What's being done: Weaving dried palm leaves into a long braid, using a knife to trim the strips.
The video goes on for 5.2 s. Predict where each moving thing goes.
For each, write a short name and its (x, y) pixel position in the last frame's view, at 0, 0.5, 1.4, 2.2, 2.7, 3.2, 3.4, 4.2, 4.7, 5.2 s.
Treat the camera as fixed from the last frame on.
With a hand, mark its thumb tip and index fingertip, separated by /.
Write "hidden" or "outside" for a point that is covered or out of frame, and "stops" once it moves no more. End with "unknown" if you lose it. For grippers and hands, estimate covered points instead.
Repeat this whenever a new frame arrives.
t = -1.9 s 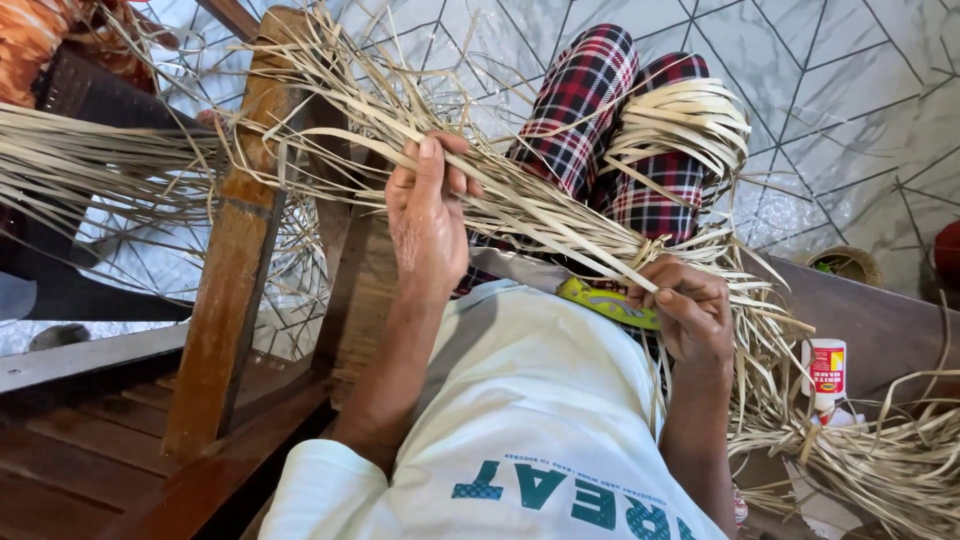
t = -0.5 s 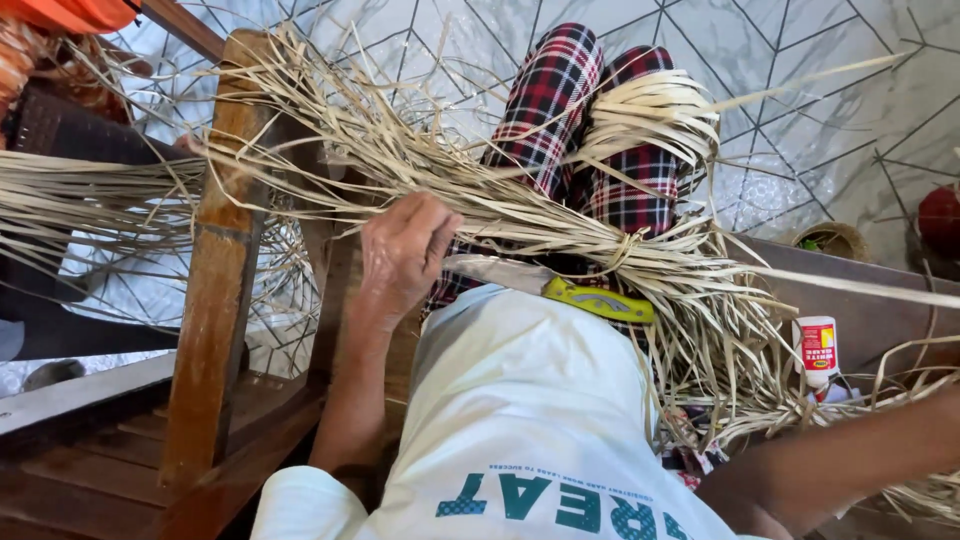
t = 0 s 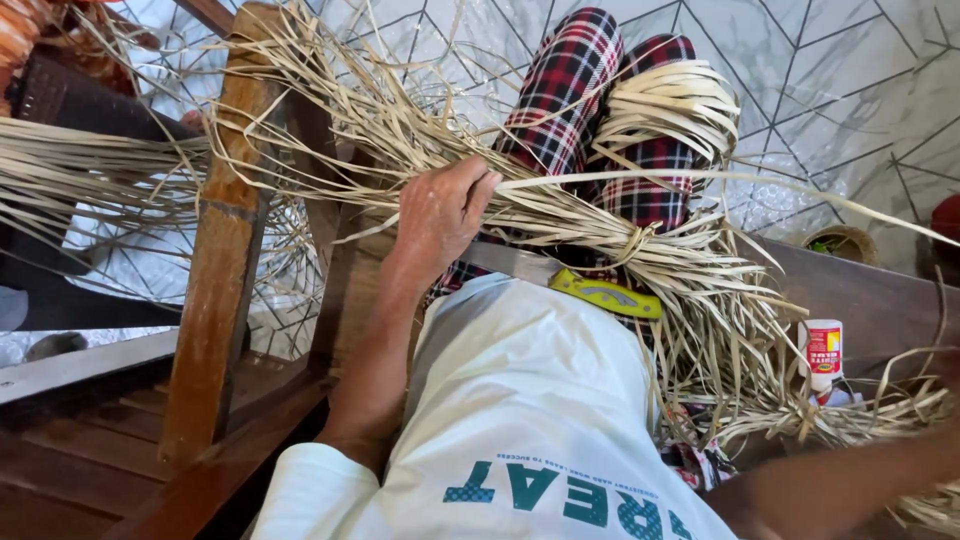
knife with yellow-green handle: (558, 278) (562, 283) (672, 313) (614, 243) (759, 267) (804, 303) (802, 300) (731, 266) (802, 306) outside
single dried palm strip: (690, 175) (618, 180) (617, 151) (641, 209) (540, 218) (562, 196) (770, 246) (677, 249) (629, 219) (928, 245)
left hand: (497, 177)/(472, 198) (501, 170)/(494, 194) (518, 164)/(510, 181) (546, 248)/(545, 257) (333, 179)/(331, 183) unknown
right hand: (816, 320)/(804, 319) (529, 284)/(539, 265) (671, 316)/(659, 304) (583, 231)/(578, 244) (719, 249)/(721, 260) (805, 259)/(794, 274) (815, 254)/(801, 267) (706, 247)/(698, 260) (818, 269)/(799, 288) (893, 323)/(916, 330)

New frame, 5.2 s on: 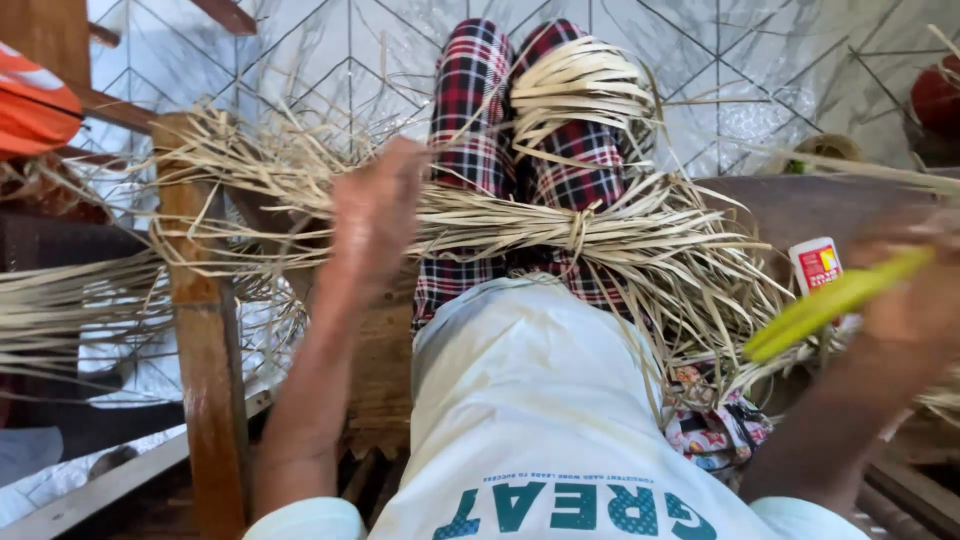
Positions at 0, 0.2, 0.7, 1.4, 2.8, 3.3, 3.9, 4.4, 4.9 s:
knife with yellow-green handle: (907, 262) (610, 244) (657, 216) (538, 220) (610, 205) (573, 219) (715, 259) (835, 252) (547, 236)
single dried palm strip: (825, 162) (633, 188) (582, 186) (579, 208) (564, 189) (590, 192) (526, 213) (816, 171) (559, 215)
left hand: (415, 167)/(430, 163) (504, 192)/(519, 190) (452, 192)/(468, 187) (510, 213)/(516, 210) (481, 163)/(464, 141) (536, 211)/(550, 194) (331, 205)/(340, 205) (371, 180)/(388, 207) (533, 232)/(515, 264)
right hand: (841, 238)/(863, 240) (617, 230)/(625, 225) (655, 173)/(658, 188) (529, 212)/(526, 205) (607, 183)/(606, 196) (558, 199)/(555, 210) (720, 212)/(727, 228) (891, 214)/(844, 237) (537, 238)/(528, 227)

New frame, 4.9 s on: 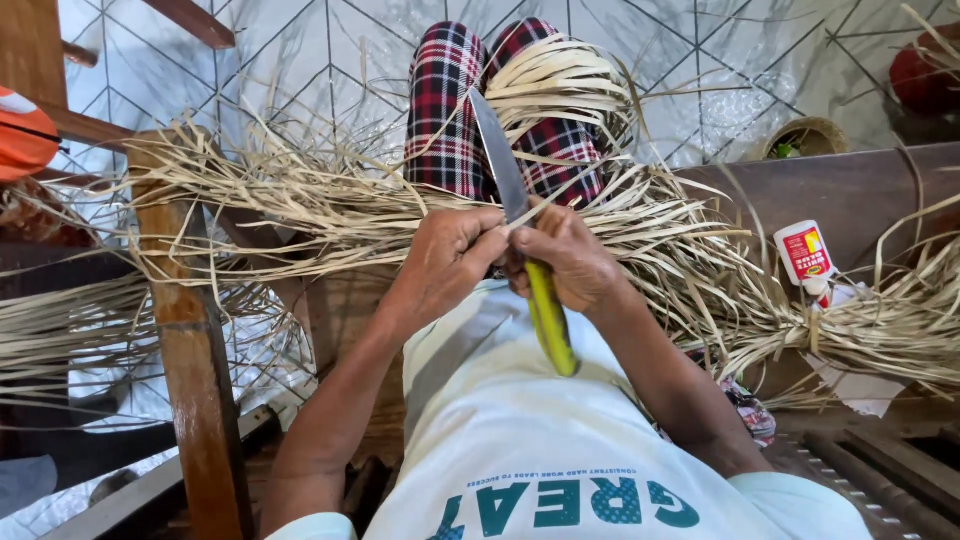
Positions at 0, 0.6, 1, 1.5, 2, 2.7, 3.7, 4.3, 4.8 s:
knife with yellow-green handle: (523, 233) (491, 250) (543, 242) (623, 240) (518, 224) (602, 235) (713, 239) (449, 231) (476, 235)
single dried palm strip: (533, 212) (489, 252) (461, 272) (380, 256) (570, 190) (487, 266) (241, 57) (493, 203) (424, 223)
left hand: (506, 230)/(489, 263) (471, 267)/(465, 302) (386, 304)/(370, 343) (139, 318)/(153, 326) (484, 251)/(489, 226) (380, 308)/(388, 331) (179, 177)/(198, 179) (407, 212)/(409, 208) (352, 216)/(359, 222)
right hand: (513, 235)/(504, 224) (479, 258)/(479, 247) (530, 234)/(527, 237) (612, 206)/(619, 218) (496, 227)/(507, 225) (589, 221)/(590, 231) (691, 231)/(709, 230) (430, 236)/(431, 212) (465, 215)/(467, 227)

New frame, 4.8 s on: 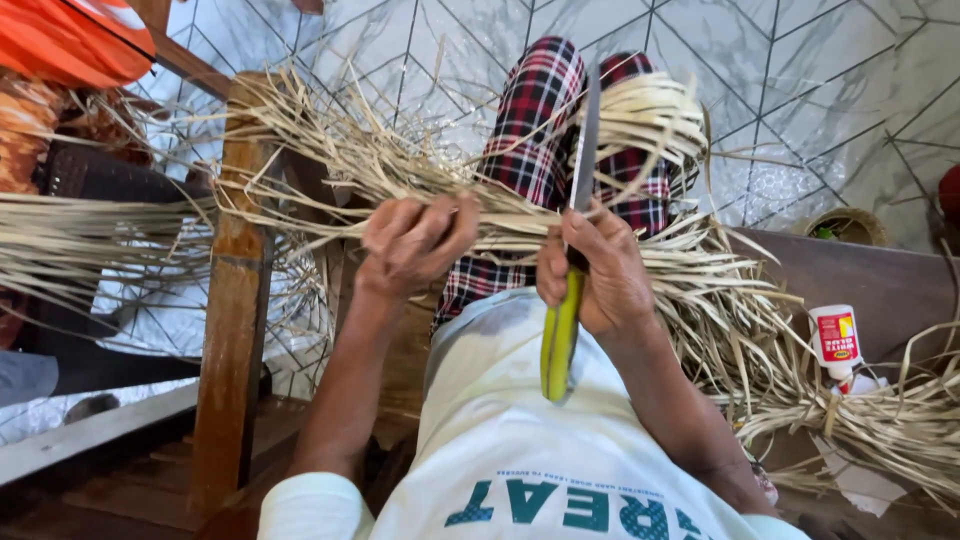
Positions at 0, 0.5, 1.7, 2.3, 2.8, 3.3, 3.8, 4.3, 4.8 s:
knife with yellow-green handle: (574, 240) (770, 287) (517, 309) (494, 335) stops
single dried palm strip: (525, 219) (515, 228) (513, 186) (585, 272) (575, 205) (627, 258) (656, 272) (641, 250) (629, 262)
left hand: (458, 198)/(462, 204) (250, 187)/(263, 170) (473, 242)/(480, 243) (571, 303)/(562, 299) (369, 251)/(374, 264) (536, 265)/(540, 260) (619, 272)/(635, 286) (609, 235)/(585, 243) (616, 306)/(608, 294)
right hand: (568, 219)/(565, 231) (789, 263)/(769, 291) (559, 323)/(563, 319) (587, 300)/(586, 294) unknown

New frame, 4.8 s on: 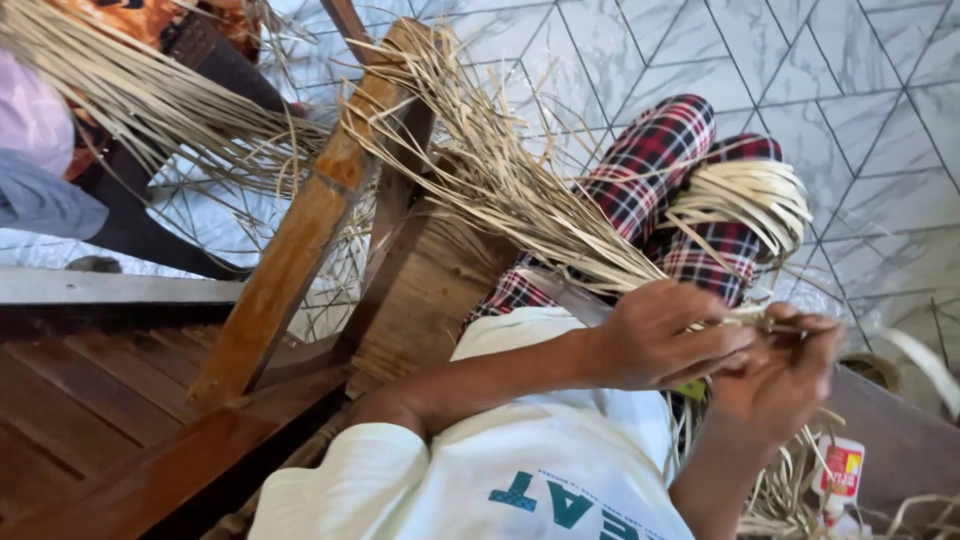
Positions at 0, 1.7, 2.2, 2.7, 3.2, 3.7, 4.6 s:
single dried palm strip: (758, 316) (675, 299) (654, 279) (626, 278) (613, 261) (650, 301) (599, 239)
left hand: (739, 352)/(735, 338) (532, 134)/(574, 140) (508, 121)/(552, 123) (570, 152)/(615, 157) (627, 204)/(674, 211) (600, 181)/(649, 198) (652, 262)/(726, 255)

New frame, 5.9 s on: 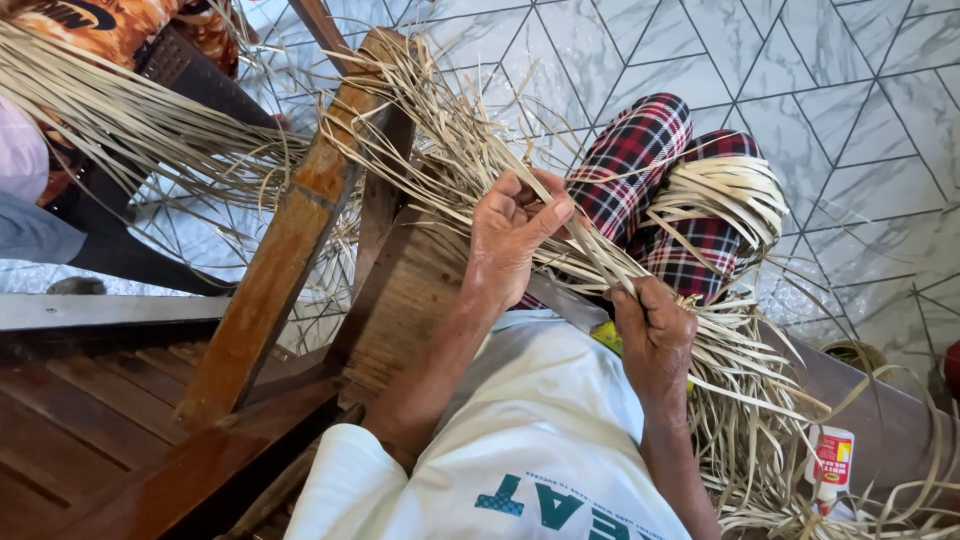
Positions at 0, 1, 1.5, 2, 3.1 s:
single dried palm strip: (578, 225) (573, 234) (569, 237) (542, 226) (592, 224)
left hand: (574, 204)/(564, 180) (551, 188)/(560, 186) (542, 194)/(556, 200) (488, 155)/(512, 163) (618, 264)/(650, 236)
right hand: (621, 290)/(608, 298) (605, 295)/(602, 302) (606, 294)/(601, 302) (603, 296)/(597, 302) (630, 254)/(625, 255)

